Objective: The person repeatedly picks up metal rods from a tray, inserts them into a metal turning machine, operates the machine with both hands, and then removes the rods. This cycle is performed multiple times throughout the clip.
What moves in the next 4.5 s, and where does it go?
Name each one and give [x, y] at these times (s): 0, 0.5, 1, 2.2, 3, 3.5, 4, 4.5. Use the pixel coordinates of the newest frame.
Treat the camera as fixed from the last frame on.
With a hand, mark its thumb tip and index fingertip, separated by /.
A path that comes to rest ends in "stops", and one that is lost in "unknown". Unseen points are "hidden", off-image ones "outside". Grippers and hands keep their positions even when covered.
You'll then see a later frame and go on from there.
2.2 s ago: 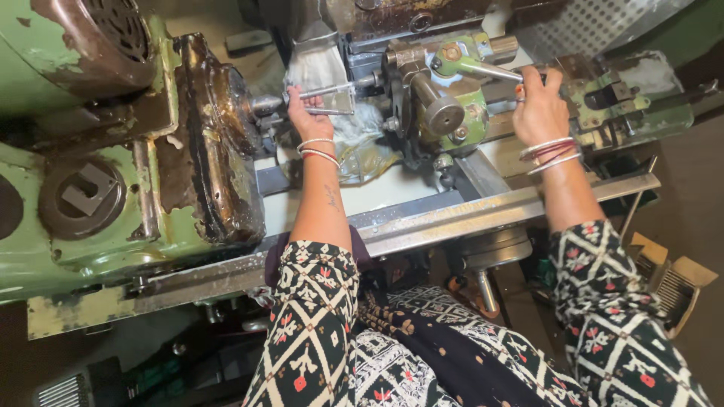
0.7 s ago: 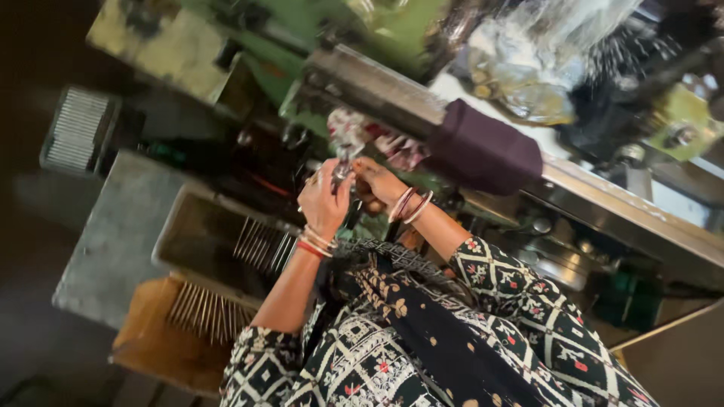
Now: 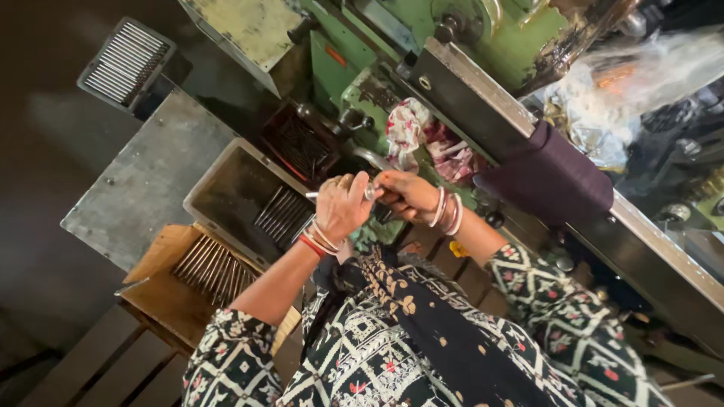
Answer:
slim steel rod: [328, 194] [359, 165] [311, 219] hidden hidden hidden hidden hidden
slim steel rod: hidden hidden hidden hidden [240, 154] [308, 191] [387, 199] [378, 190]
metal clamp ring with pin: [370, 192] [362, 157] [439, 145] [445, 167] [434, 177] [425, 173] [400, 167] [399, 195]
small metal key: [379, 190] [380, 157] [444, 159] [452, 178] [441, 188] [433, 185] [407, 178] [433, 198]
left hand: [378, 190]/[362, 179] [377, 159]/[361, 153] [317, 216]/[316, 211] [202, 252]/[200, 251] [208, 148]/[215, 154] [301, 141]/[312, 146] [402, 178]/[403, 156] [414, 193]/[409, 179]
right hand: [381, 178]/[379, 189] [384, 153]/[379, 158] [452, 154]/[450, 161] [453, 173]/[449, 181] [448, 185]/[443, 194] [440, 178]/[434, 186] [414, 179]/[406, 184] [409, 186]/[409, 199]

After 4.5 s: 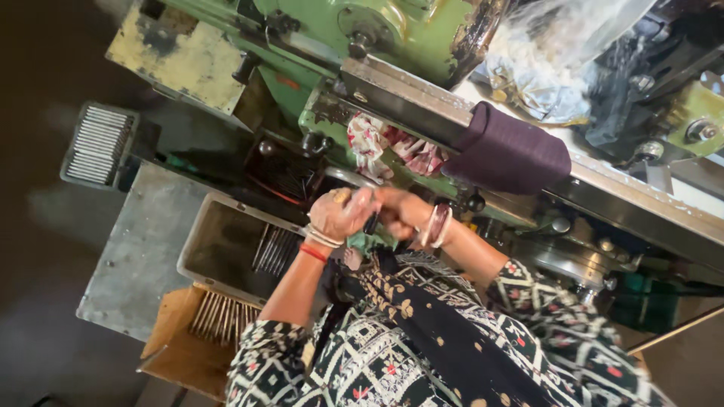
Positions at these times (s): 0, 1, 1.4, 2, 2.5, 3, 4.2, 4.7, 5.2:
slim steel rod: hidden hidden [590, 14] [590, 14] [590, 14] [590, 14] [571, 26] [573, 45] [562, 38]
slim steel rod: [345, 209] [392, 186] [637, 4] [601, 33] [602, 21] [605, 19] [607, 5] [605, 15] [585, 14]
metal clamp ring with pin: [371, 206] [405, 205] [562, 17] [561, 8] outside outside outside outside [536, 1]
small metal key: [408, 197] [471, 224] outside hidden hidden hidden hidden hidden hidden
left hand: [381, 202]/[372, 190] [436, 189]/[410, 193] [620, 14]/[580, 40] outside/[568, 5] outside outside outside outside outside
right hand: [380, 192]/[384, 205] [463, 224]/[465, 232] [712, 151]/[715, 152] outside outside outside outside outside outside

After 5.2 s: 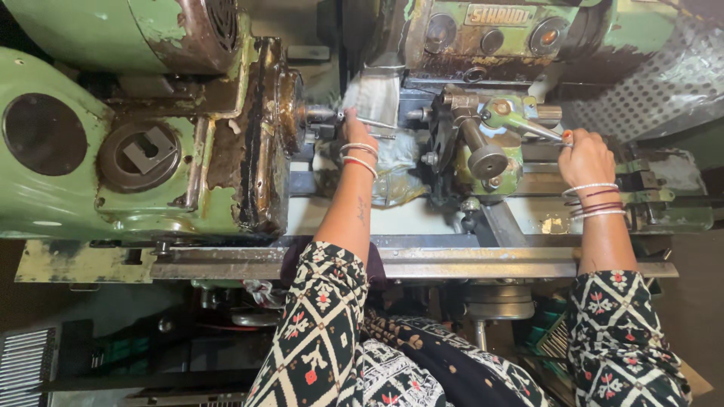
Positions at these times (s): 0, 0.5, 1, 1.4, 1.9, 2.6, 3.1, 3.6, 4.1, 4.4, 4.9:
steel lever with black knob: [536, 129] [538, 129] [537, 130] [530, 141] [543, 142] stops
slim steel rod: [373, 133] [370, 131] [367, 130] [360, 132] [376, 132] [148, 293] [241, 348] [189, 404] [212, 371] outside hidden
metal clamp ring with pin: hidden hidden hidden hidden hidden [94, 278] [248, 330] [235, 386] [200, 371] [263, 293] [307, 276]
small metal key: hidden hidden hidden hidden hidden hidden [269, 313] [251, 370] [213, 352] [280, 289] [321, 279]
left hand: [345, 96]/[354, 102] [347, 98]/[354, 106] [344, 91]/[354, 95] [345, 89]/[348, 93] [395, 118]/[388, 124] [120, 269]/[105, 267] [249, 333]/[232, 329] [234, 375]/[218, 369] [218, 353]/[217, 352] [213, 388]/[206, 396] outside
right hand: [567, 139]/[571, 139] [569, 137]/[571, 138] [568, 134]/[570, 134] [553, 162]/[559, 162] unknown

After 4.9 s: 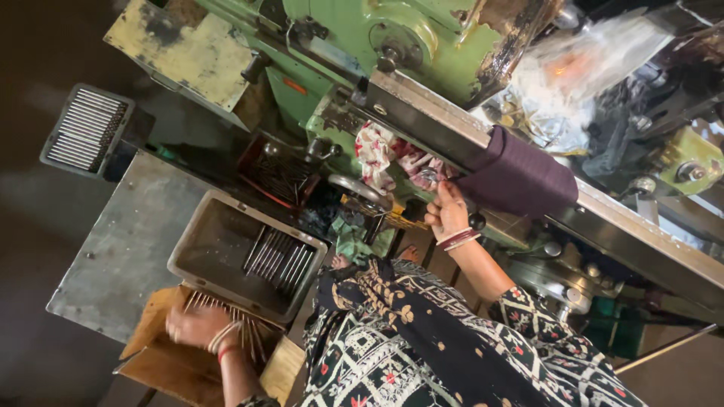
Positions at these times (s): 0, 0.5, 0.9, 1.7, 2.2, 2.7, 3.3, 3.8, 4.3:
slim steel rod: hidden hidden hidden [380, 209] [404, 198] [361, 216] [357, 218] [423, 210] [512, 207]
metal clamp ring with pin: [437, 173] [400, 180] [400, 186] [387, 182] [410, 182] [400, 231] [357, 217] [423, 210] [513, 209]
small metal key: [442, 183] [410, 188] [410, 194] [395, 193] hidden hidden [467, 223] [546, 216] [677, 238]
left hand: [204, 299]/[196, 302] [285, 319]/[265, 325] [264, 299]/[262, 298] [375, 197]/[375, 178] [408, 188]/[403, 181] [413, 220]/[399, 221] [382, 205]/[360, 217] [446, 199]/[425, 206] [538, 197]/[516, 200]
right hand: [441, 183]/[440, 187] [413, 186]/[410, 192] [413, 190]/[411, 196] [399, 186]/[396, 194] [423, 185]/[420, 190] [398, 221]/[410, 249] [459, 221]/[456, 229] [539, 217]/[529, 223] [671, 235]/[658, 235]

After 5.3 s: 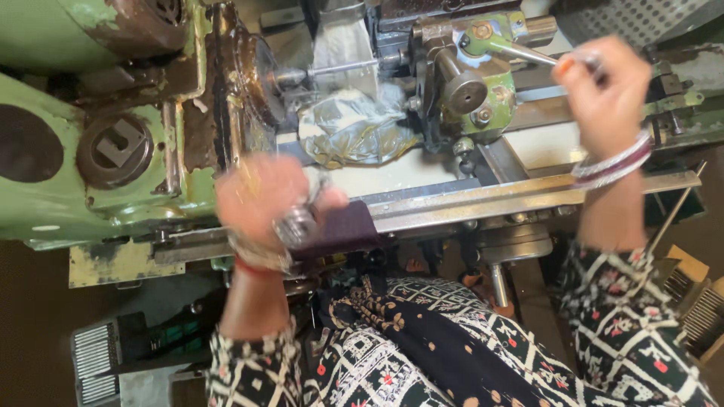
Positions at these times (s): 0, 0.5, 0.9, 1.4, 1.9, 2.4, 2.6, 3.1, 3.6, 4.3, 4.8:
slim steel rod: [343, 67] [343, 67] [343, 67] [344, 85] [367, 93] [351, 92] [352, 86] [342, 81] [341, 83] [287, 102] [262, 294]
slim steel rod: [290, 226] [356, 81] [359, 74] [352, 78] [365, 78] [347, 80] [347, 72] [348, 64] [349, 66] [343, 68] hidden
metal clamp ring with pin: [310, 74] hidden hidden hidden hidden hidden hidden hidden [317, 82] [301, 95] [265, 283]
metal clamp ring with pin: [294, 226] [319, 50] [330, 61] [321, 73] [331, 74] [316, 75] [317, 74] [314, 73] [311, 74] [307, 75] hidden
small metal key: [590, 63] [577, 33] hidden hidden hidden hidden hidden hidden [608, 81] hidden hidden
left hand: [335, 180]/[298, 194] [333, 30]/[338, 36] [330, 42]/[339, 50] [319, 51]/[325, 61] [330, 50]/[338, 56] [315, 55]/[323, 60] [315, 55]/[324, 58] [308, 47]/[323, 44] [313, 50]/[323, 51] [310, 111]/[282, 95] [266, 285]/[252, 283]
right hand: [566, 70]/[567, 76] [590, 41]/[580, 33] [567, 56]/[560, 52] [558, 68]/[560, 65] [563, 68]/[569, 60] [565, 68]/[569, 57] [567, 68]/[570, 58] [556, 73]/[561, 71] [618, 80]/[611, 62] [566, 205]/[567, 204] [335, 256]/[336, 250]

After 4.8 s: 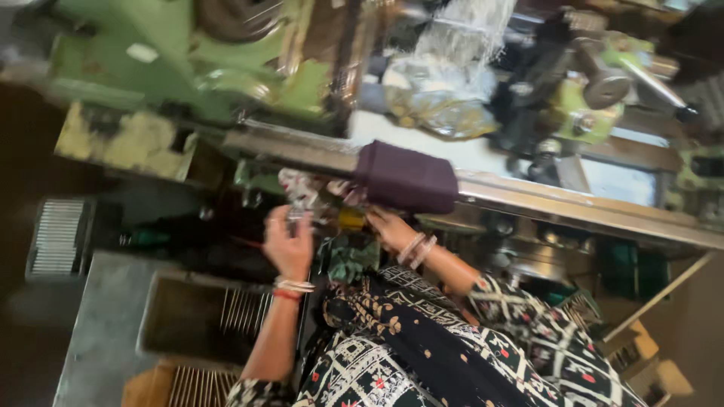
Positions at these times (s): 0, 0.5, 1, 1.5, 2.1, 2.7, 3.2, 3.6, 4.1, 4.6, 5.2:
slim steel rod: [292, 223] [264, 263] [280, 250] [276, 302] [271, 312] [271, 312] [271, 312] hidden hidden hidden hidden
slim steel rod: hidden hidden hidden hidden hidden [227, 391] [130, 345] [275, 254] [318, 248] [271, 250] [286, 251]
metal clamp ring with pin: [296, 214] [292, 245] [274, 243] [367, 204] [349, 195] [334, 202] [317, 210] [332, 202] [319, 208] [316, 261] [286, 251]
small metal key: hidden [301, 237] [292, 233] [374, 209] [359, 201] [346, 205] [329, 214] [344, 210] [336, 206] [368, 217] [406, 231]
left hand: [302, 215]/[289, 208] [291, 248]/[279, 238] [284, 240]/[274, 238] [268, 293]/[261, 292] [248, 366]/[229, 375] [234, 378]/[231, 395] [116, 360]/[119, 355] [273, 221]/[274, 207] [322, 212]/[322, 204] [325, 249]/[309, 260] [313, 233]/[291, 245]
right hand: [366, 215]/[366, 210] [303, 236]/[308, 247] [293, 233]/[293, 234] [368, 206]/[368, 213] [362, 201]/[365, 208] [350, 201]/[350, 210] [332, 209]/[333, 215] [348, 207]/[346, 216] [349, 199]/[348, 210] [333, 249]/[337, 271] [400, 227]/[399, 238]

